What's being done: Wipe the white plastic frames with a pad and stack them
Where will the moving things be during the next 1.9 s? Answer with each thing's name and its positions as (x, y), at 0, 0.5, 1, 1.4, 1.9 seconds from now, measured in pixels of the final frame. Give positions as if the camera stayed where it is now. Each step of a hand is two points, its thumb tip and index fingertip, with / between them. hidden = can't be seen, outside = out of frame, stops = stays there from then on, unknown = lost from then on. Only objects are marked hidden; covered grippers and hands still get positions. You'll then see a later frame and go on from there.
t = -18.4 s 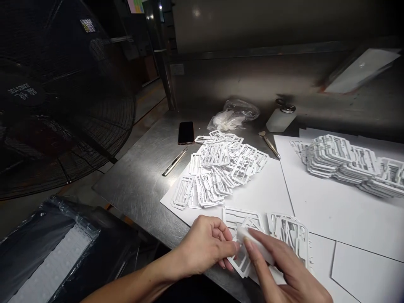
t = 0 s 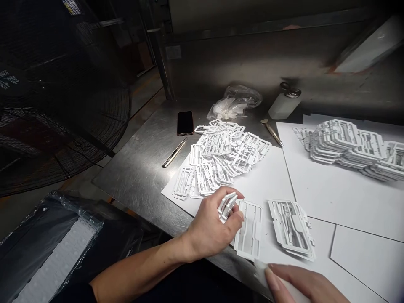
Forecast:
white plastic frame: (249, 230) (249, 230) (245, 260) (242, 263) (240, 269)
small bunch of white plastic frames: (227, 206) (224, 205) (234, 226) (239, 233) (227, 222)
left hand: (244, 214)/(244, 201) (240, 212)/(239, 199) (247, 239)/(255, 225) (244, 247)/(262, 235) (245, 249)/(250, 229)

